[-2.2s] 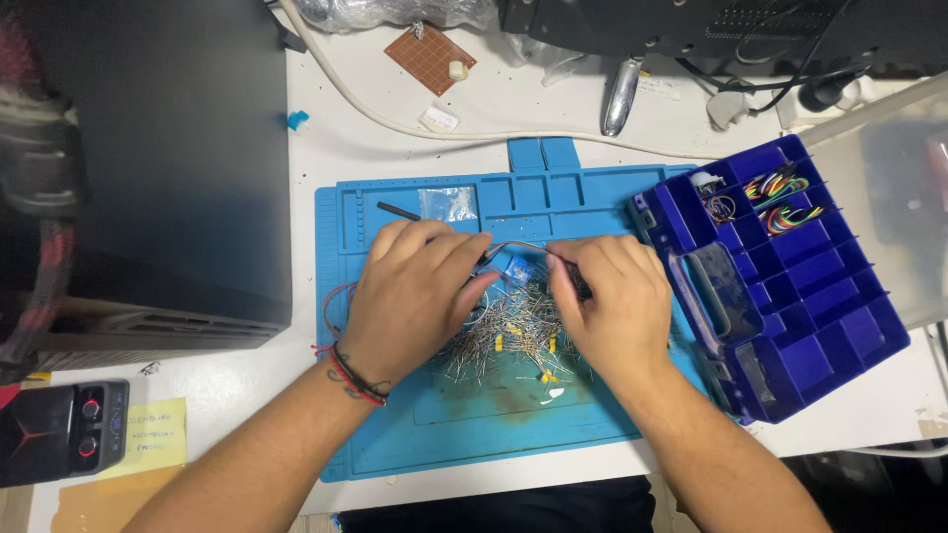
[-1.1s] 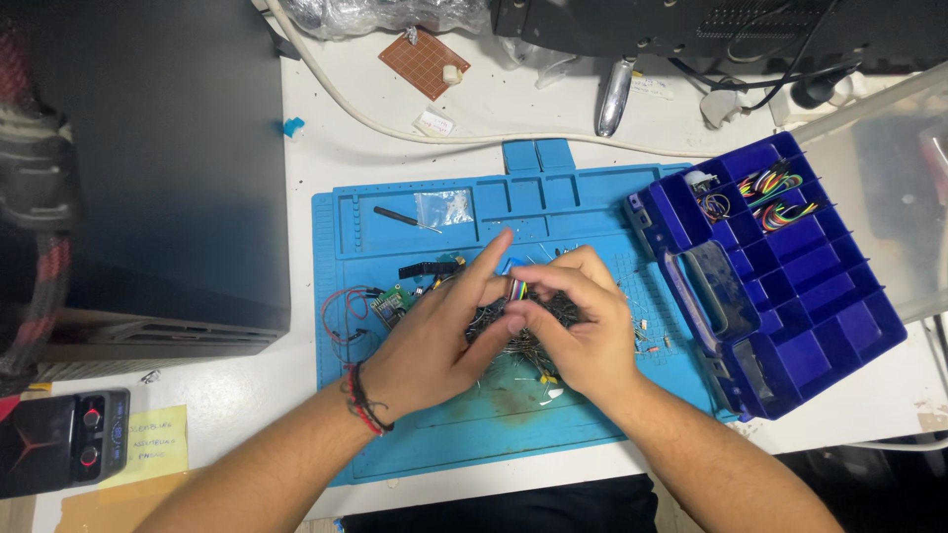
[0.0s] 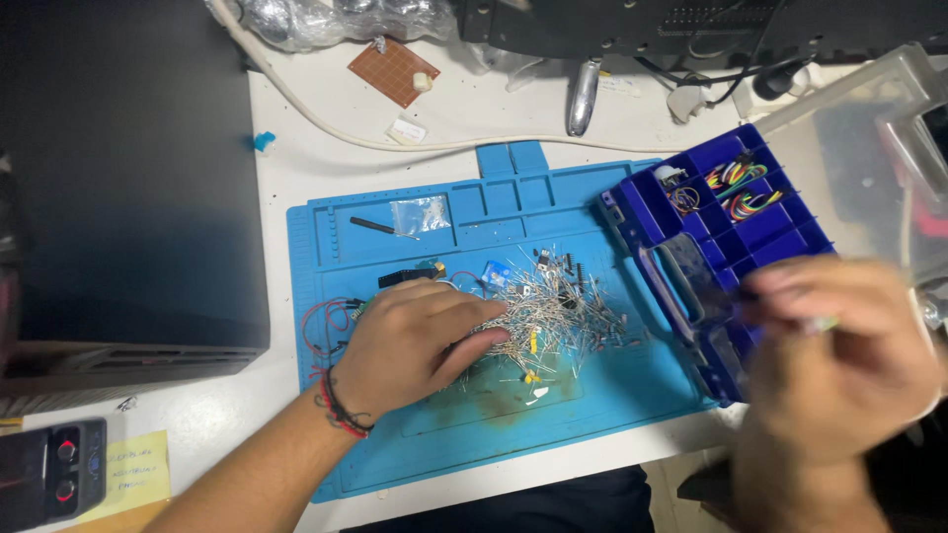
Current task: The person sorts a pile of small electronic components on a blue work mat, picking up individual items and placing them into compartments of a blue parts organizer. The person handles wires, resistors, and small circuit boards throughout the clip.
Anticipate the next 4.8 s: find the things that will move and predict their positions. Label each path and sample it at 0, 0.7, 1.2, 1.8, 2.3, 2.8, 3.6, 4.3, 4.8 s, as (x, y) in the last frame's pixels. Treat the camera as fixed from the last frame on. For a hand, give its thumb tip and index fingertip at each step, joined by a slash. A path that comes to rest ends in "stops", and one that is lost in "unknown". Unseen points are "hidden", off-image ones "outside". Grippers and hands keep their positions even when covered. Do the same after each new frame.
multicolored ribbon jumper wires: (818, 323) (745, 202) (738, 205) (743, 206) (740, 208) (751, 205) stops
thin blue wire: hidden hidden hidden hidden hidden (437, 305) (440, 298) (474, 279) (505, 263)
left hand: (505, 341)/(503, 312) (507, 347)/(501, 330) (506, 349)/(500, 335) (508, 347)/(497, 336) (504, 344)/(496, 335) (392, 288)/(430, 248) (420, 303)/(421, 276) (449, 290)/(454, 284) (480, 310)/(482, 266)
right hand: (787, 305)/(783, 297) (765, 200)/(754, 185) (784, 208)/(750, 195) (770, 212)/(760, 190) (776, 210)/(755, 191) (659, 289)/(660, 254) (466, 312)/(462, 298) (498, 280)/(484, 269) (531, 260)/(526, 242)

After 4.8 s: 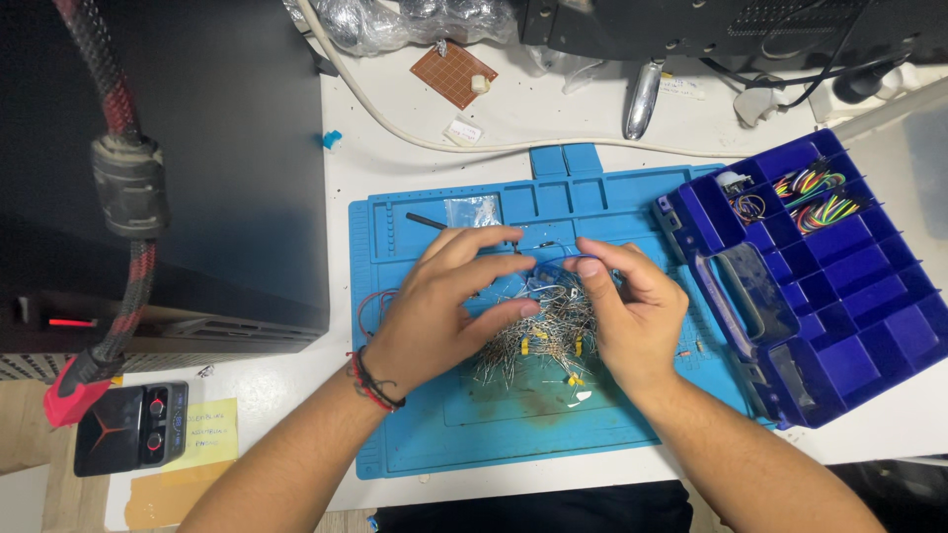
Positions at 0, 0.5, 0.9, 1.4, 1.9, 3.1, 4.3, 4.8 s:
thin blue wire: (557, 262) (552, 267) (581, 256) (502, 245) (515, 278) (543, 293) (542, 312) (540, 308)
left hand: (530, 306)/(535, 263) (503, 266)/(506, 261) (524, 277)/(508, 302) (478, 287)/(498, 283) (461, 228)/(474, 219) (531, 310)/(558, 306) (526, 319)/(552, 314) (523, 316)/(541, 304)
right hand: (583, 260)/(579, 242) (615, 246)/(614, 235) (680, 236)/(680, 227) (583, 242)/(583, 236) (555, 333)/(549, 331) (554, 290)/(563, 285) (542, 315)/(534, 294) (540, 305)/(537, 293)

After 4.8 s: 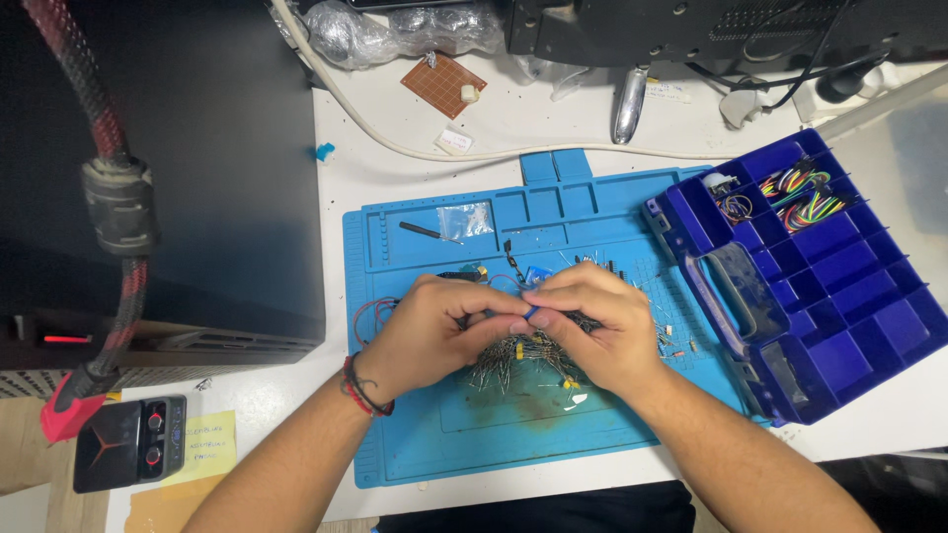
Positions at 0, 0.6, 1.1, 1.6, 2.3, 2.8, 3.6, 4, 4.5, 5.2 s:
thin blue wire: (532, 312) hidden hidden hidden (725, 205) (732, 202) stops
short thin red wire: (502, 278) (502, 278) (502, 278) (502, 278) (502, 278) (502, 278) (509, 284) (531, 292) (527, 295) (523, 297)
left hand: (515, 321)/(533, 309) (508, 301)/(513, 292) (498, 296)/(512, 293) (456, 255)/(467, 264) (441, 247)/(437, 259) (483, 279)/(478, 282) (493, 272)/(489, 274) (522, 299)/(525, 272) (519, 297)/(530, 287) (525, 309)/(531, 297)
right hand: (532, 310)/(529, 298) (682, 289)/(659, 316) (748, 214)/(741, 201) (737, 219)/(741, 210) (785, 231)/(734, 216) (768, 209)/(744, 206) (546, 305)/(540, 282) (548, 299)/(564, 301) (535, 323)/(533, 298) (533, 322)/(536, 316)

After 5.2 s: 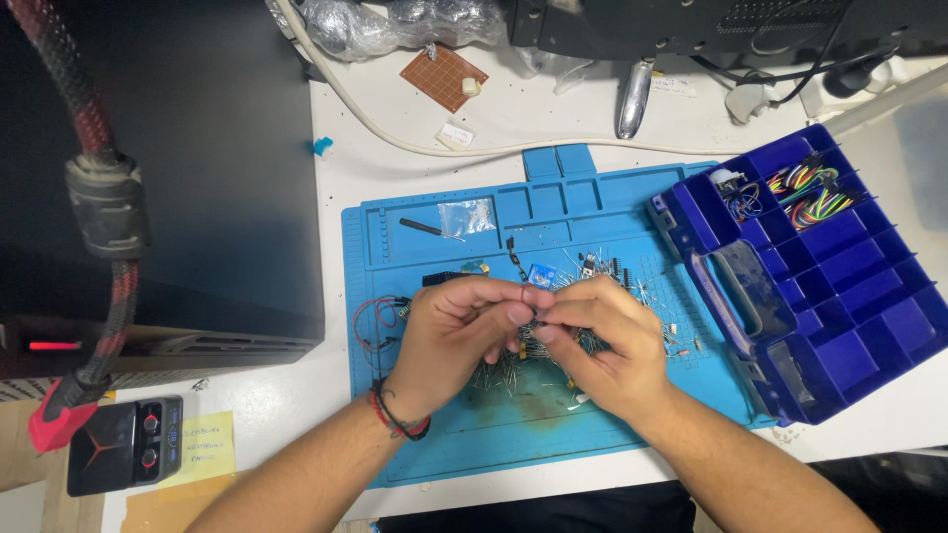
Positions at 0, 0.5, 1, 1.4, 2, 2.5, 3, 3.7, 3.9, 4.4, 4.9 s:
short thin red wire: (527, 296) (535, 302) (537, 300) (537, 301) (537, 298) (533, 294) (534, 291) (530, 288) (531, 301) (555, 312) (548, 309)
left hand: (530, 309)/(536, 296) (535, 312)/(539, 302) (537, 309)/(540, 307) (537, 305)/(544, 302) (531, 306)/(544, 308) (532, 310)/(541, 299) (533, 308)/(538, 294) (518, 284)/(529, 270) (513, 289)/(524, 279) (547, 328)/(565, 310) (540, 329)/(548, 307)
right hand: (538, 322)/(541, 316) (540, 325)/(545, 322) (541, 316)/(545, 318) (549, 309)/(552, 309) (548, 310)/(549, 313) (544, 308)/(544, 301) (549, 306)/(560, 282) (554, 309)/(558, 309) (537, 323)/(538, 320) (557, 322)/(562, 313) (548, 313)/(547, 292)

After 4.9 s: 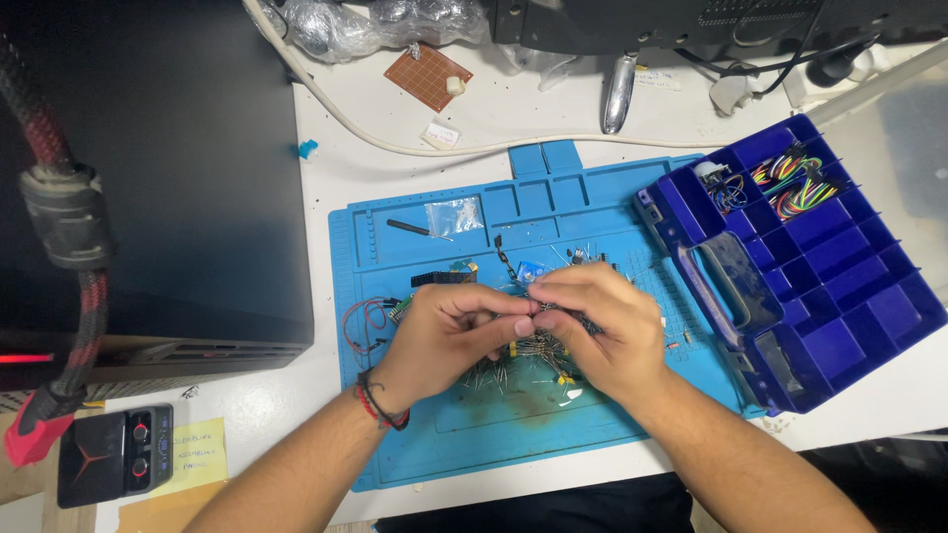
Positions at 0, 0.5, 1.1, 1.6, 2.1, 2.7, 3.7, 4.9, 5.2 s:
short thin red wire: (533, 306) (530, 306) (749, 229) (720, 199) (717, 197) (716, 199) (719, 197) (726, 193) (726, 193)
red jumper wire with black ends: (361, 321) (361, 321) (361, 321) (361, 321) (361, 321) (361, 321) (361, 321) (392, 295) (446, 265)
left hand: (527, 327)/(535, 304) (523, 322)/(521, 303) (531, 323)/(531, 310) (523, 319)/(526, 311) (520, 318)/(523, 306) (516, 313)/(521, 305) (508, 306)/(512, 298) (350, 306)/(360, 312) (428, 262)/(438, 249)
right hand: (533, 310)/(532, 290) (536, 307)/(532, 300) (759, 208)/(762, 217) (724, 196)/(735, 194) (733, 200)/(729, 194) (725, 202)/(737, 197) (720, 193)/(771, 189) (514, 335)/(503, 320) (530, 315)/(522, 288)

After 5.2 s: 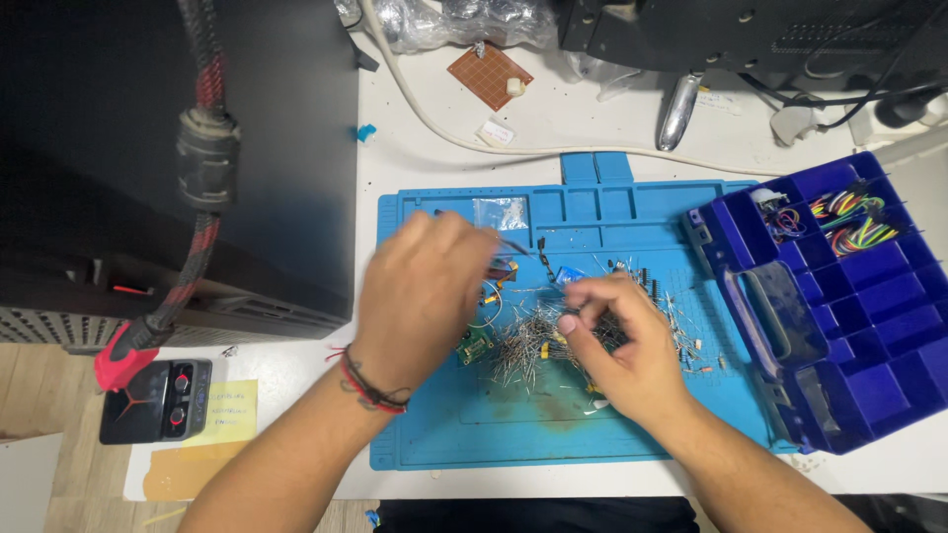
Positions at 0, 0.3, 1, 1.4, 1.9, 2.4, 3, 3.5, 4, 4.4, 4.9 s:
red jumper wire with black ends: (501, 258) (571, 296) (596, 292) (596, 295) (578, 284) (585, 303) (570, 297) (596, 303) (592, 321) (592, 316) (609, 292)
left hand: (479, 253)/(492, 241) (553, 297)/(568, 285) (522, 274)/(549, 237) (586, 341)/(600, 297) (550, 292)/(553, 303) (487, 260)/(499, 261) (548, 300)/(566, 250) (573, 322)/(593, 302) (586, 346)/(596, 330) (586, 347)/(590, 339) (526, 294)/(549, 299)
right hand: (570, 319)/(566, 290) (570, 319)/(583, 281) (612, 302)/(613, 290) (610, 304)/(618, 293) (589, 308)/(599, 303) (607, 291)/(605, 279) (590, 298)/(578, 293) (600, 304)/(609, 295) (593, 317)/(594, 309) (601, 310)/(597, 298) (634, 282)/(631, 273)

